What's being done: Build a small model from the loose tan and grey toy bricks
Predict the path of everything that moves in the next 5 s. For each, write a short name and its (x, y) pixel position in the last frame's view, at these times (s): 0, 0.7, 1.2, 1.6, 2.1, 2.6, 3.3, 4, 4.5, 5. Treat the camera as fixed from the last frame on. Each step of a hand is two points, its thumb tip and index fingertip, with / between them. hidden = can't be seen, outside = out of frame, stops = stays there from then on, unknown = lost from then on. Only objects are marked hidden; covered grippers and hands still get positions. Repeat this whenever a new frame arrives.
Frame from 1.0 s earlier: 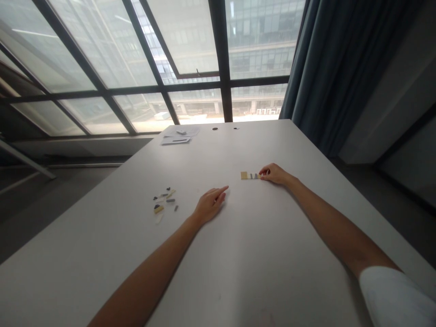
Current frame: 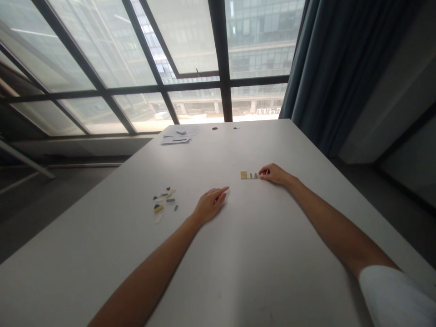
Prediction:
left hand: (225, 194)/(229, 189) (226, 195)/(229, 192) (224, 195)/(228, 191) (223, 196)/(228, 192) (225, 197)/(228, 196) (224, 197)/(228, 196) (225, 197)/(229, 196) (225, 199)/(229, 198) (177, 186)/(176, 184) (170, 200)/(168, 196)
right hand: (261, 178)/(259, 175) (261, 178)/(258, 175) (247, 164)/(245, 164) (233, 196)/(231, 194) stops

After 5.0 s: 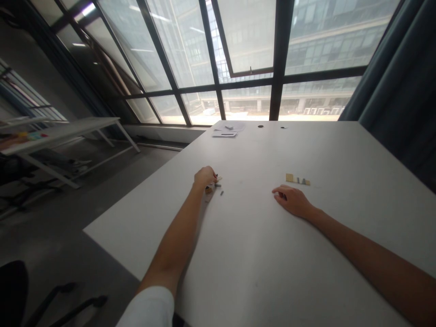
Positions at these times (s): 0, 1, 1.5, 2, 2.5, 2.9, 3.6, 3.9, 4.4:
narrow tan brick: (219, 180) (219, 179) (250, 173) (271, 188) (274, 189) stops
left hand: (216, 183)/(215, 180) (217, 184)/(216, 182) (253, 176)/(248, 176) (271, 189)/(268, 188) (271, 187)/(270, 184) (271, 193)/(273, 186) stops
right hand: (277, 195)/(274, 195) (277, 195)/(274, 195) (276, 193)/(273, 191) (272, 194)/(272, 186) (275, 192)/(274, 188) stops

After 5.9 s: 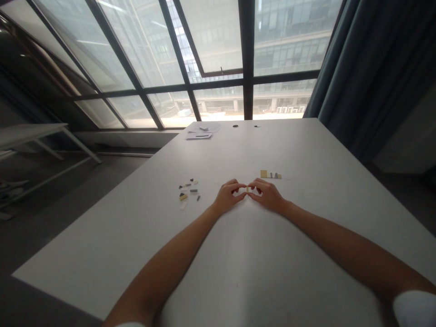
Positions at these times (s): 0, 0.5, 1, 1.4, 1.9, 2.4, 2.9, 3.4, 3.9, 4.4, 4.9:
narrow tan brick: (247, 191) (248, 190) (271, 164) (286, 174) (284, 175) stops
right hand: (250, 193)/(248, 189) (250, 193)/(249, 189) (272, 167)/(272, 164) (286, 175)/(286, 174) (284, 177)/(284, 176) (285, 178)/(284, 176) (284, 177)/(283, 176) (284, 177)/(282, 176) (284, 177)/(282, 176) (284, 177)/(282, 176) (285, 170)/(284, 169)

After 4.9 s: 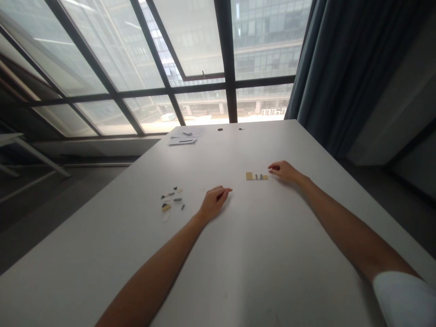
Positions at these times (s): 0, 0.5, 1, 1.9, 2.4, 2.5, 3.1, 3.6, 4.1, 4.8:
wide tan brick: (166, 208) (166, 208) (166, 208) (166, 208) (166, 208) (166, 208) (166, 208) (165, 209) (166, 194) (210, 194)
left hand: (228, 191)/(232, 192) (225, 191)/(229, 193) (229, 196)/(228, 203) (229, 196)/(229, 202) (226, 197)/(228, 201) (224, 196)/(226, 198) (168, 201)/(167, 199) (168, 211)/(167, 207) (170, 195)/(170, 196) (215, 197)/(212, 196)
right hand: (270, 171)/(268, 170) (239, 188)/(240, 191) (237, 200)/(238, 203) stops

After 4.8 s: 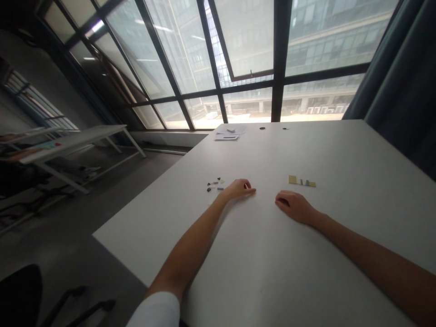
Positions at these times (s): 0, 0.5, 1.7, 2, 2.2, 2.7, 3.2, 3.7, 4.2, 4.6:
wide tan brick: (250, 188) (256, 192) (275, 196) (275, 196) (275, 196) (276, 197) (291, 183) stops
left hand: (254, 192)/(250, 191) (255, 197)/(259, 190) (271, 201)/(272, 193) (271, 201)/(273, 194) (270, 201)/(273, 194) (271, 202)/(273, 195) (270, 199)/(274, 195) stops
right hand: (278, 201)/(279, 205) (278, 201)/(277, 203) (279, 201)/(276, 194) (279, 202)/(277, 195) (279, 203)/(277, 195) (279, 203)/(277, 197) (293, 186)/(293, 180) (292, 189)/(293, 184) (292, 189)/(294, 187) (292, 188)/(294, 187)

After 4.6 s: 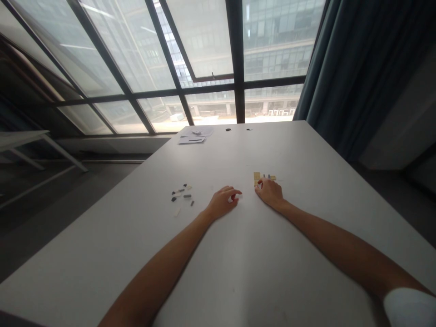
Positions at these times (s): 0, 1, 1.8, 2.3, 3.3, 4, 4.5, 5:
left hand: (235, 199)/(241, 196) (234, 199)/(241, 194) (235, 199)/(242, 194) (236, 198)/(240, 199) (236, 199)/(240, 199) (236, 199)/(240, 199) (236, 201)/(240, 200) (201, 195)/(204, 191)
right hand: (257, 186)/(259, 184) (257, 185)/(259, 184) (257, 184)/(260, 184) (246, 205)/(249, 206) stops

